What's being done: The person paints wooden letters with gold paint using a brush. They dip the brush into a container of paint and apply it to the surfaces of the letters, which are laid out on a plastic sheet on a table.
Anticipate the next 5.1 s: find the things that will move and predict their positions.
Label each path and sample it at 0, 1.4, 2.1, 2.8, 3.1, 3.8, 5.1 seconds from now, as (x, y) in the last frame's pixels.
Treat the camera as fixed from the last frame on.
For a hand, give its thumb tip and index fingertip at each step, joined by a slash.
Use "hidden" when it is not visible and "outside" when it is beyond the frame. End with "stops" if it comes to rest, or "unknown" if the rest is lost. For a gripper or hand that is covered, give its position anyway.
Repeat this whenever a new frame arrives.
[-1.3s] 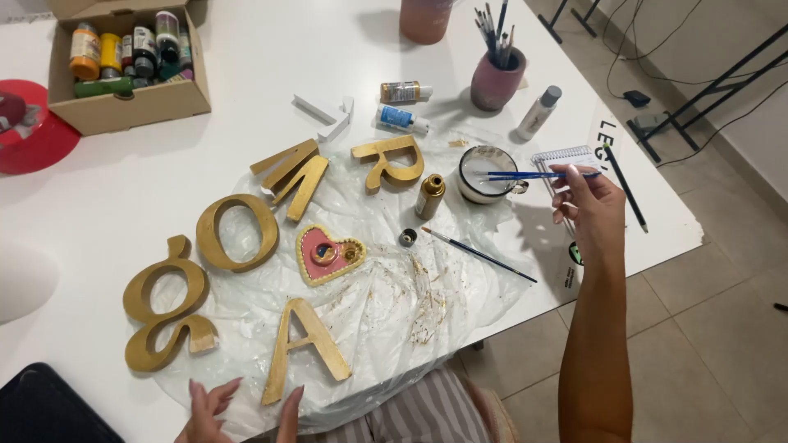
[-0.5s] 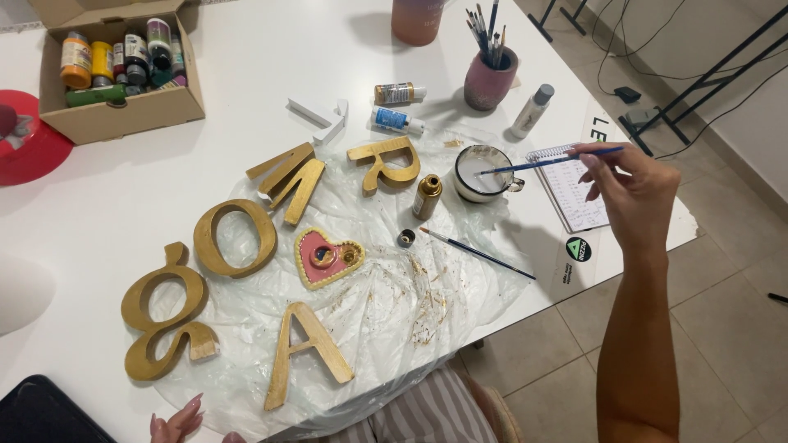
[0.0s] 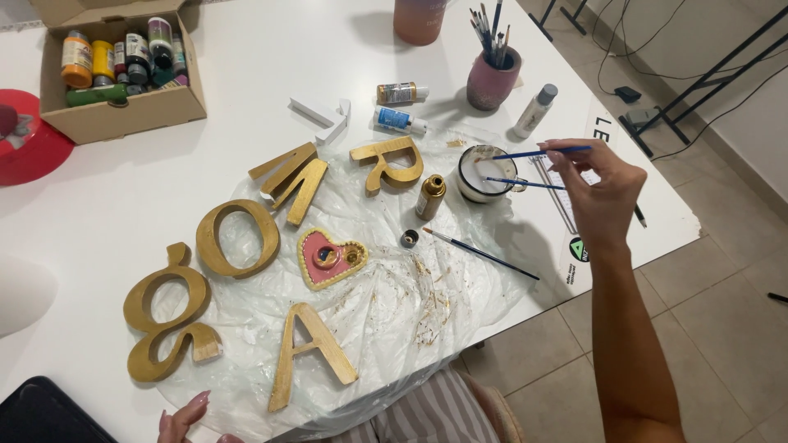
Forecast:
blue flat paintbrush: (544, 153) (521, 148) (505, 216) (496, 213) (498, 217) (489, 209) (541, 279)
left hand: (221, 428)/(162, 412) (225, 427)/(173, 408) (222, 424)/(177, 404) (223, 425)/(180, 400) (224, 426)/(180, 404) (222, 426)/(182, 404) (300, 392)/(272, 405)
right hand: (545, 152)/(552, 141) (518, 144)/(531, 153) (526, 204)/(532, 215) (518, 214)/(493, 209) (521, 213)/(486, 218) (507, 206)/(481, 206) (562, 278)/(538, 271)

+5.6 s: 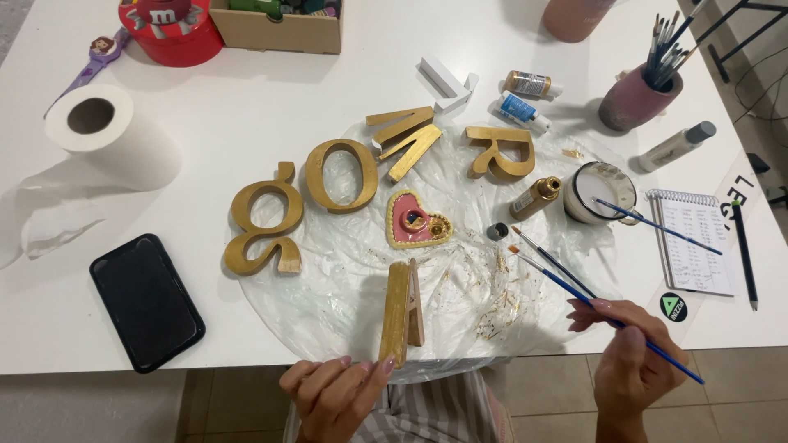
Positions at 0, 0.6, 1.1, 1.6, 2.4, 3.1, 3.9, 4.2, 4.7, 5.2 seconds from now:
blue flat paintbrush: (606, 315) (509, 246) (533, 241) (558, 282) (579, 311) (517, 326) (514, 250) (512, 248) (542, 273) (472, 372)
gold wooden letter A: (401, 308) (354, 299) (354, 299) (354, 299) (354, 299) (354, 299) (356, 298) (356, 299) (370, 325) (378, 331)
left hand: (398, 359)/(387, 365) (340, 342)/(289, 319) (340, 337)/(303, 324) (441, 282)/(446, 255) (427, 283)/(425, 266) (334, 344)/(297, 330) (328, 328)/(290, 313) (324, 322)/(286, 307) (366, 346)/(329, 325) (363, 363)/(345, 344)
right hand: (630, 322)/(602, 307) (499, 246)/(495, 237) (534, 240)/(526, 236) (566, 280)/(551, 276) (581, 313)/(571, 301) (520, 330)/(513, 318) (507, 247)/(504, 248) (505, 246)/(504, 248) (551, 275)/(534, 270) (481, 376)/(463, 367)

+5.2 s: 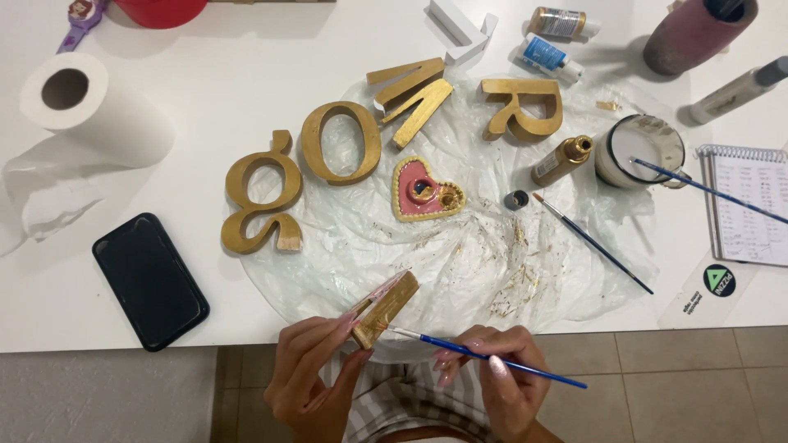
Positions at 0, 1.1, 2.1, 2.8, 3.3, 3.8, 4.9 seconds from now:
blue flat paintbrush: (483, 356) (490, 370) (514, 239) (500, 332) (492, 350) (502, 339) (487, 343)
gold wooden letter A: (383, 309) (381, 308) (380, 308) (381, 309) (381, 308) (381, 307) (352, 321)
left hand: (367, 343)/(346, 325) (365, 343)/(345, 331) (367, 343)/(346, 329) (366, 343)/(344, 328) (363, 344)/(345, 330) (363, 344)/(343, 331) (325, 352)/(312, 341)
right hand: (493, 361)/(473, 350) (491, 371)/(471, 358) (502, 234)/(492, 223) (503, 330)/(487, 324) (491, 348)/(471, 334) (497, 336)/(479, 324) (486, 344)/(466, 328)

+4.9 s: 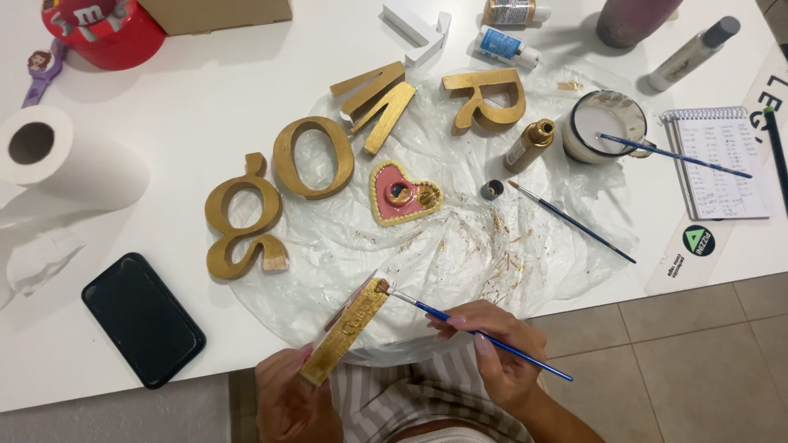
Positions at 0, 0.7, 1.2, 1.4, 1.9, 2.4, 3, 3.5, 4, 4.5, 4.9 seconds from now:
blue flat paintbrush: (475, 333) (472, 344) (490, 325) (514, 322) (484, 346) (488, 346) (489, 363) (487, 368) (486, 379) (496, 385) (499, 381)
gold wooden letter A: (345, 330) (333, 335) (336, 335) (356, 318) (378, 292) (382, 291) (383, 290) stops
left hand: (322, 364)/(308, 355) (308, 367)/(295, 359) (306, 367)/(298, 362) (335, 355)/(316, 355) (361, 337)/(346, 340) (363, 332)/(350, 337) (371, 337)/(354, 336) (374, 334)/(356, 333) stops
right hand: (475, 334)/(453, 322) (477, 348)/(454, 333) (495, 325)/(472, 316) (517, 322)/(498, 311) (473, 340)/(451, 325) (476, 340)/(454, 328) (474, 353)/(454, 348) (472, 359)/(452, 354) (470, 370)/(447, 364) (481, 377)/(459, 371) (486, 368)/(462, 365)

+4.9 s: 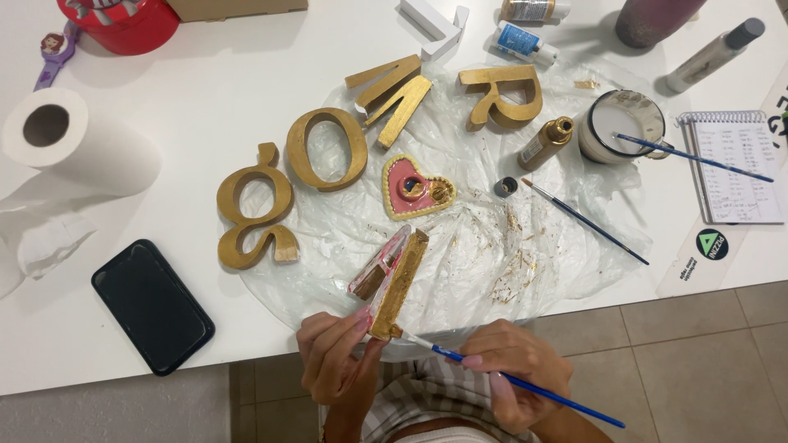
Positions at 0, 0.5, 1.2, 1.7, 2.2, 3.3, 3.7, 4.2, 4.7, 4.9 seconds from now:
blue flat paintbrush: (506, 378) (493, 360) (496, 350) (516, 343) (507, 330) (530, 317) (529, 305) (529, 299) (538, 289) (531, 283)
right hand: (493, 365)/(469, 362) (482, 352)/(459, 343) (482, 342)/(464, 334) (505, 332)/(482, 327) (495, 320)/(475, 314) (517, 303)/(497, 297) (517, 292)/(497, 284) (516, 289)/(494, 280) (524, 278)/(504, 269) (518, 274)/(498, 264)

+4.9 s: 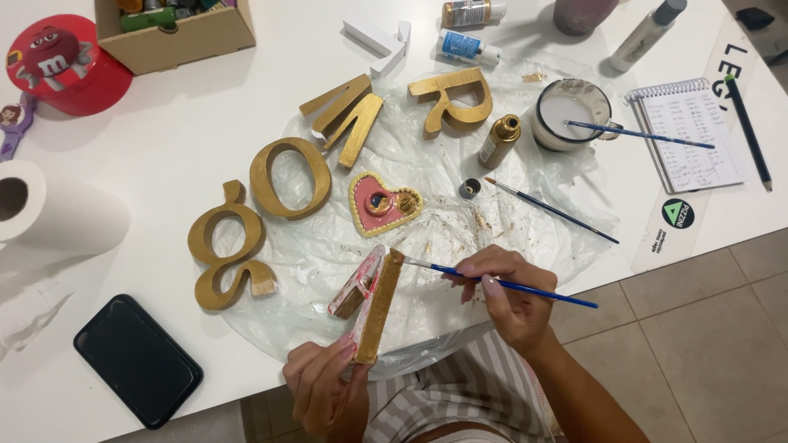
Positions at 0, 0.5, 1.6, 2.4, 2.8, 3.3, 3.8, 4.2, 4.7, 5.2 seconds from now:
blue flat paintbrush: (496, 282) (502, 279) (478, 374) (481, 407) (481, 409) (498, 380) (484, 361) (493, 352) (492, 328) (502, 316)
right hand: (482, 274)/(463, 267) (486, 269)/(465, 265) (452, 354)/(434, 348) (471, 403)/(438, 384) (470, 394)/(438, 388) (480, 370)/(448, 367) (467, 355)/(435, 349) (476, 344)/(447, 339) (480, 322)/(450, 313) (486, 308)/(459, 303)

